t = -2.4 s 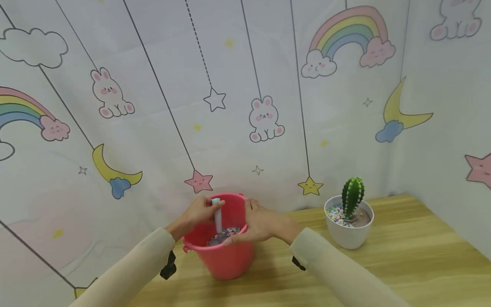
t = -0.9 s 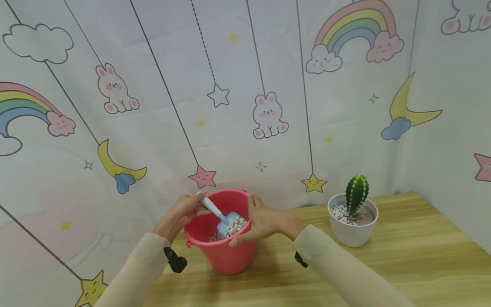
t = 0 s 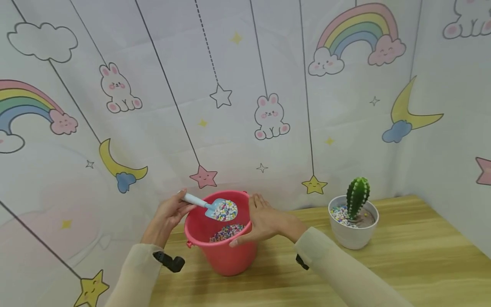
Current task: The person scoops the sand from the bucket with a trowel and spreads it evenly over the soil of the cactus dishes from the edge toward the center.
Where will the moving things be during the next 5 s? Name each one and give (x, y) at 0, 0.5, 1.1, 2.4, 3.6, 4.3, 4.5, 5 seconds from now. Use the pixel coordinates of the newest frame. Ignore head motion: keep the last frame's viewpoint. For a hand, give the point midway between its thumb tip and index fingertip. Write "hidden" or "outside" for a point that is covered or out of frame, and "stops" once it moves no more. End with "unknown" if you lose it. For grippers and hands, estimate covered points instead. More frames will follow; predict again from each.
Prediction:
light blue trowel: (210, 207) (207, 209) (208, 209) (218, 208) (247, 201) (264, 200) (269, 199) (280, 196)
left hand: (184, 189) (178, 192) (179, 193) (187, 193) (216, 184) (234, 182) (239, 181) (249, 178)
right hand: (237, 215) (236, 215) (236, 215) (309, 200) (361, 209) (352, 208) stops

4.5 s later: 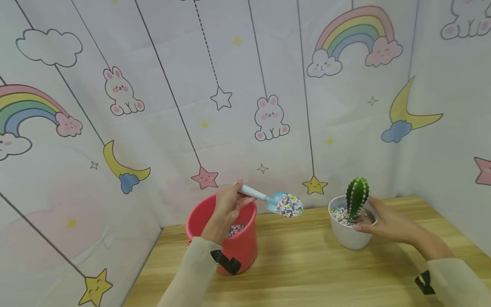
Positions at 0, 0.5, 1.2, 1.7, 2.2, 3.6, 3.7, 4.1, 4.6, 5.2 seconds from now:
light blue trowel: (269, 200) (280, 197) (299, 194) (307, 197) stops
left hand: (239, 181) (249, 179) (268, 177) (276, 180) (277, 184) (279, 183) (278, 183) (279, 181) stops

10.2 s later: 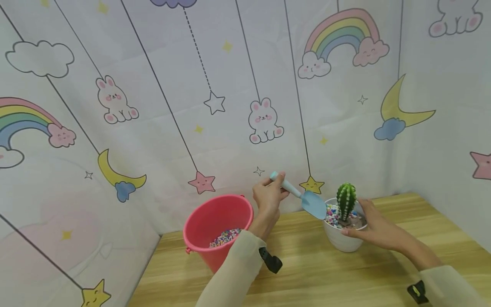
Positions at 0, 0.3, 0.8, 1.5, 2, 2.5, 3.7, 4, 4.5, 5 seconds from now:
light blue trowel: (302, 196) (298, 194) (283, 193) (243, 193) (220, 197) (217, 212) (227, 218) (229, 220) stops
left hand: (277, 173) (272, 171) (255, 168) (224, 164) (208, 170) (211, 185) (228, 197) (231, 200) stops
right hand: (342, 212) (343, 212) (351, 195) (321, 175) (273, 196) (248, 208) (232, 218) stops

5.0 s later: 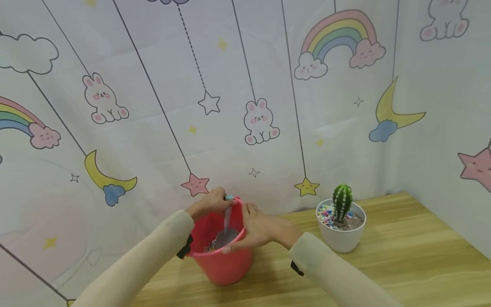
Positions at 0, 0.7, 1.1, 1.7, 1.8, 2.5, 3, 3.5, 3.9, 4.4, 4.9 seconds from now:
light blue trowel: (227, 225) (229, 226) (229, 225) (225, 225) (224, 224) (219, 225) (217, 223) (207, 219) (205, 217) stops
left hand: (228, 205) (230, 205) (228, 205) (218, 201) (216, 201) (204, 201) (194, 202) (182, 201) (176, 199) (172, 201) (171, 201)

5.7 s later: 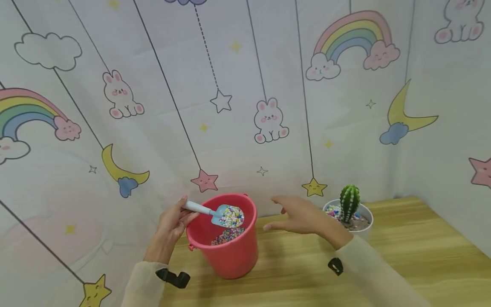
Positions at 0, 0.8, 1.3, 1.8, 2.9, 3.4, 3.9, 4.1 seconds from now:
light blue trowel: (214, 213) (229, 207) (243, 205) (255, 202) (282, 198) (293, 193) (303, 196) (304, 199)
left hand: (184, 196) (198, 191) (212, 189) (225, 185) (252, 182) (261, 177) (271, 178) (273, 180)
right hand: (262, 212) (339, 183) (353, 196) (347, 208) unknown

